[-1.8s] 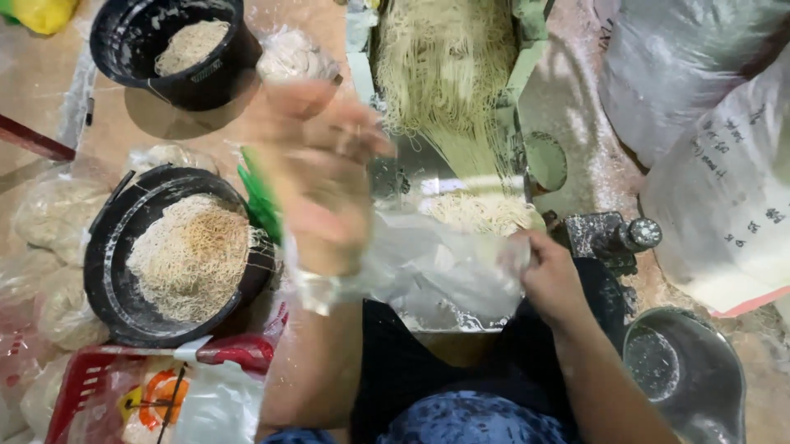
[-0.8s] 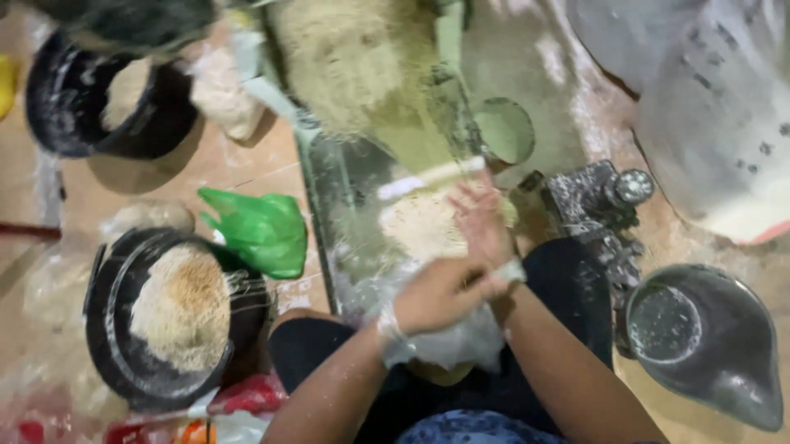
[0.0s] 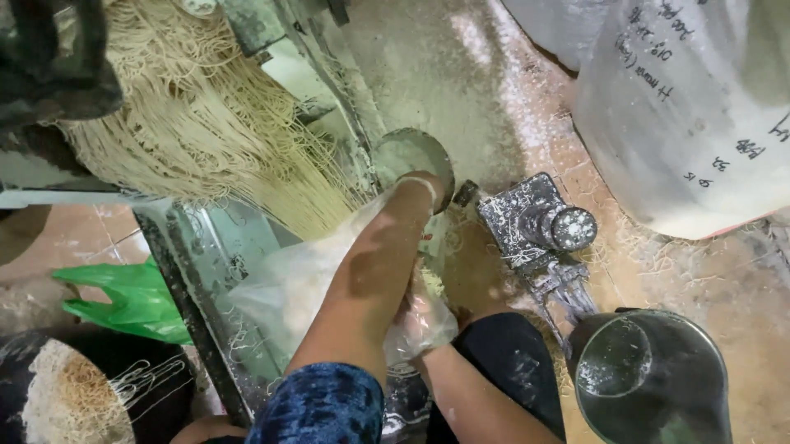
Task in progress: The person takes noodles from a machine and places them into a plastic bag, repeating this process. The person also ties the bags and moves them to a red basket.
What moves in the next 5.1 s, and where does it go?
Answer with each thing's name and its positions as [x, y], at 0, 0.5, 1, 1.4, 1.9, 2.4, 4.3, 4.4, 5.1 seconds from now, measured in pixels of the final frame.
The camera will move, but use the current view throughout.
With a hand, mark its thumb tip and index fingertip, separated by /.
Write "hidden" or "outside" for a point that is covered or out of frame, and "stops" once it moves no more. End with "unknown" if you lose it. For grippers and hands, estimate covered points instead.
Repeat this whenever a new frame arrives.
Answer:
clear plastic bag: [333, 290] [361, 367] [340, 421] outside outside outside outside outside outside
bunch of long pale noodles: [333, 234] [333, 234] [333, 234] [333, 234] [360, 304] [273, 423] [284, 397] [246, 415] [322, 369]
left hand: [437, 178]/[435, 159] [330, 228]/[343, 219] [311, 273]/[280, 255] [412, 338]/[359, 276] [344, 341]/[320, 320] outside outside/[256, 404] [172, 431]/[237, 407] [333, 395]/[327, 363]
right hand: [427, 245]/[419, 235] [341, 330]/[332, 307] [336, 381]/[333, 338] [375, 407]/[374, 369] [349, 400]/[347, 385] [268, 399]/[204, 396] outside outside outside/[260, 436]

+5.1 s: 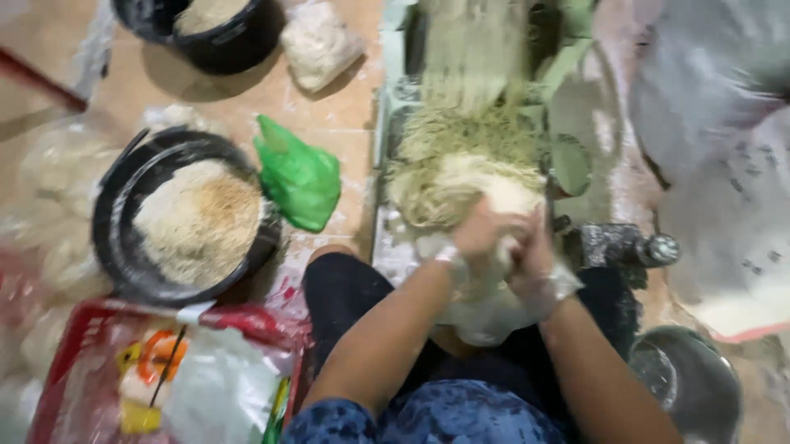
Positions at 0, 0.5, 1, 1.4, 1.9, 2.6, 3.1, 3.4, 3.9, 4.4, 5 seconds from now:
clear plastic bag: [488, 302] [453, 288] [485, 295] [483, 295] [454, 286] [473, 285] [450, 279] [456, 284] [472, 283] [468, 288] [474, 298]
bunch of long pale noodles: [494, 222] [453, 246] [446, 253] [492, 231] [461, 248] [455, 238] [461, 240] [452, 216] [459, 247] [489, 244] [451, 228]
left hand: [515, 226]/[511, 212] [418, 266]/[423, 225] [365, 188]/[397, 189] [513, 244]/[511, 246] [423, 263]/[432, 233] [442, 203]/[445, 204] [406, 267]/[409, 241] [439, 207]/[459, 215] [412, 198]/[420, 206] [441, 283]/[450, 255] [418, 173]/[455, 168]
right hand: [515, 209]/[493, 204] [506, 199]/[504, 202] [507, 278]/[507, 255] [516, 225]/[476, 208] [489, 203]/[492, 210] [483, 275]/[479, 237] [530, 192]/[525, 192] [436, 220]/[440, 221] [500, 279]/[493, 244] [565, 180]/[546, 168] [456, 269]/[455, 275]

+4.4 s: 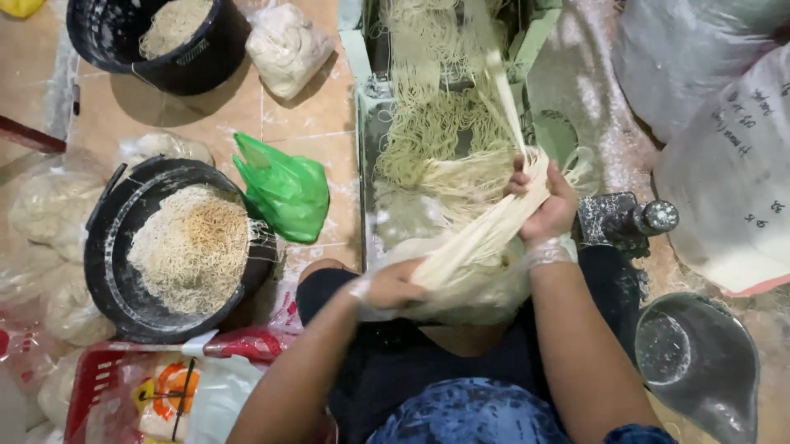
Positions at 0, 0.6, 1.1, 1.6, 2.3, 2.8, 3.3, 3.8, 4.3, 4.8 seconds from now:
clear plastic bag: [463, 290] [470, 300] [463, 285] [469, 295] [467, 287] [464, 279] [463, 286] [448, 281] [463, 287] [460, 285]
bunch of long pale noodles: [479, 241] [438, 231] [459, 257] [476, 230] [424, 233] [458, 254] [473, 230] [431, 238] [459, 245] [446, 237]
left hand: [435, 289]/[441, 257] [396, 177]/[433, 167] [436, 252]/[430, 250] [475, 273]/[477, 265] [382, 190]/[424, 174] [434, 248]/[435, 239] [463, 281]/[469, 256] [408, 211]/[429, 238] [433, 216]/[442, 237] [382, 160]/[400, 156]
right hand: [549, 164]/[528, 154] [447, 273]/[447, 279] [504, 274]/[497, 244] [509, 173]/[458, 171] [426, 272]/[422, 271] [513, 283]/[506, 250] [519, 164]/[480, 159] [419, 230]/[413, 236] [485, 255]/[487, 274] [482, 288]/[488, 281]

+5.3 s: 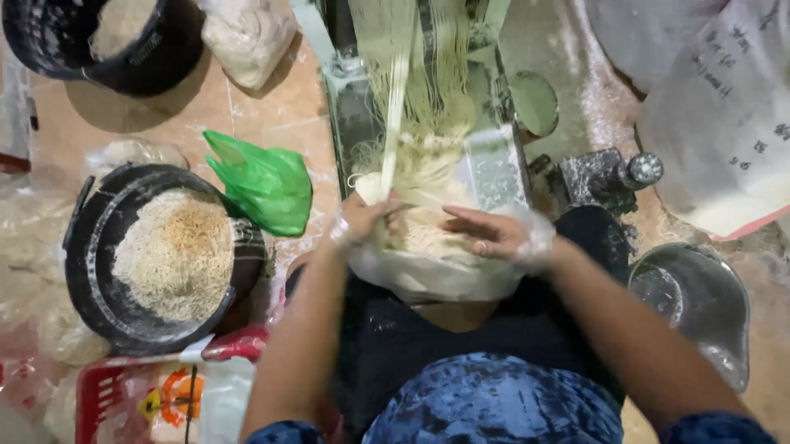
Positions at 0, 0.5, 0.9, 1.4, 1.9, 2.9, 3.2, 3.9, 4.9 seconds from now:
bunch of long pale noodles: [422, 229] [436, 201] [411, 214] [444, 222] [445, 197] [434, 206] [444, 218] [420, 218] [421, 231]
left hand: [406, 210]/[400, 207] [398, 250]/[401, 239] [382, 180]/[437, 178] [402, 170]/[403, 185] [466, 207]/[459, 214] [361, 118]/[369, 117] [414, 179]/[413, 189] [394, 215]/[375, 204] [401, 221]/[390, 211]
right hand: [466, 250]/[451, 216] [502, 118]/[483, 112] [395, 236]/[400, 248] [524, 253]/[512, 233] [457, 170]/[440, 169] [473, 252]/[482, 267] [515, 248]/[514, 227] [510, 234]/[474, 212] [437, 261]/[432, 223]

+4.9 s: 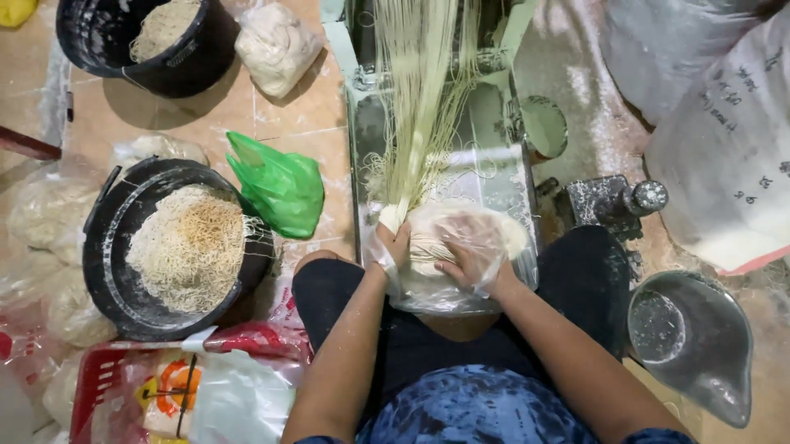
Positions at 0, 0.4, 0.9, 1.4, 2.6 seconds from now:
clear plastic bag: [451, 261] [453, 267] [462, 279] [442, 266] [448, 252]
bunch of long pale noodles: [426, 241] [429, 239] [485, 221] [447, 221] [439, 233]
left hand: [407, 230]/[397, 220] [410, 225]/[401, 222] [499, 254]/[492, 256] [423, 219]/[427, 214] [412, 200]/[396, 216]
right hand: [439, 269]/[436, 233] [438, 265]/[425, 238] [524, 152]/[460, 158] [437, 190]/[440, 196] [478, 226]/[469, 204]

